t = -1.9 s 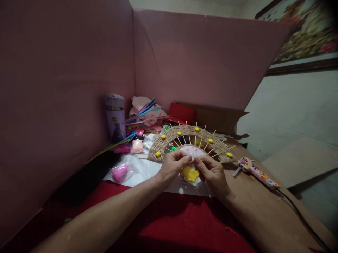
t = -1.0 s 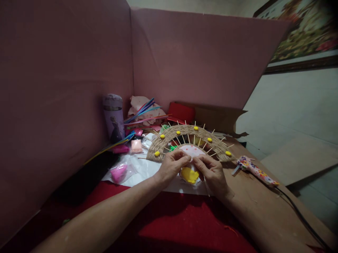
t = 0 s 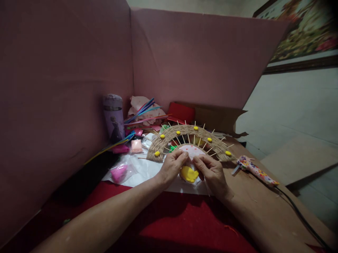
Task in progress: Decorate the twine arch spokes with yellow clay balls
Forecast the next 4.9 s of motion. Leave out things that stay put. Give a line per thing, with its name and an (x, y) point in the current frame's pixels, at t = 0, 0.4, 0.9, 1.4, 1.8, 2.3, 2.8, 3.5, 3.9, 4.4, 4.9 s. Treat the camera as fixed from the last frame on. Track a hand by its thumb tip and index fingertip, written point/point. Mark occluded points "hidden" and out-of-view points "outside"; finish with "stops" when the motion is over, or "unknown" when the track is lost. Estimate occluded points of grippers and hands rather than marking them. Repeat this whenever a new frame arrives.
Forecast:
clear bag of yellow clay: (189, 174) (189, 174) (187, 175) (186, 175) (185, 176) (185, 176) (185, 176) (183, 179) (186, 175) (191, 173) (192, 173)
right hand: (194, 159)/(197, 170) (194, 160)/(196, 170) (191, 162)/(192, 170) (190, 164)/(192, 173) (190, 164)/(192, 174) (189, 164)/(192, 174) (189, 164)/(192, 174) (187, 167)/(192, 176) (189, 162)/(190, 169) (193, 157)/(194, 164) (194, 157)/(196, 166)

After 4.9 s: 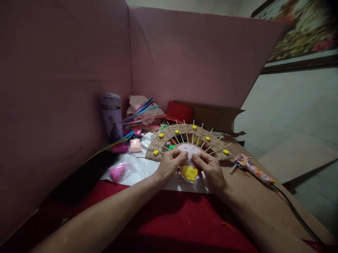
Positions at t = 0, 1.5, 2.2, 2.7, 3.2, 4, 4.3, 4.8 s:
left hand: (189, 152)/(186, 161) (188, 150)/(186, 162) (193, 156)/(187, 166) (193, 154)/(187, 166) (202, 170)/(198, 175) (200, 171)/(196, 175) (200, 168)/(196, 175) (198, 168)/(193, 175)

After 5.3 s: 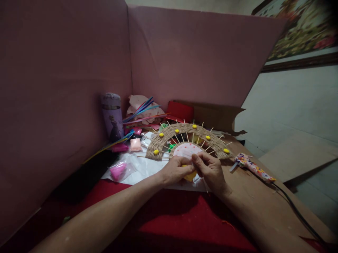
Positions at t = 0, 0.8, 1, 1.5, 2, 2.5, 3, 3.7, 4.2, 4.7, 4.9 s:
left hand: (198, 168)/(193, 174) (194, 170)/(191, 176) (193, 171)/(189, 178) (198, 163)/(190, 172) (194, 156)/(188, 165) (193, 155)/(189, 164) (191, 152)/(187, 163) (186, 151)/(181, 161) (187, 150)/(185, 162) (187, 151)/(188, 162) (187, 151)/(188, 162)

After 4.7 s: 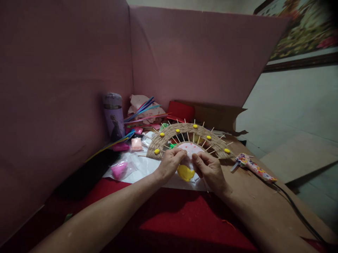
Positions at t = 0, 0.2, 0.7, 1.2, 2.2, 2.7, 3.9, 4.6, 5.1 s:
left hand: (188, 151)/(189, 161) (188, 151)/(188, 161) (189, 150)/(188, 161) (187, 147)/(187, 159) (194, 156)/(191, 163) (193, 153)/(188, 162) (192, 157)/(190, 163) stops

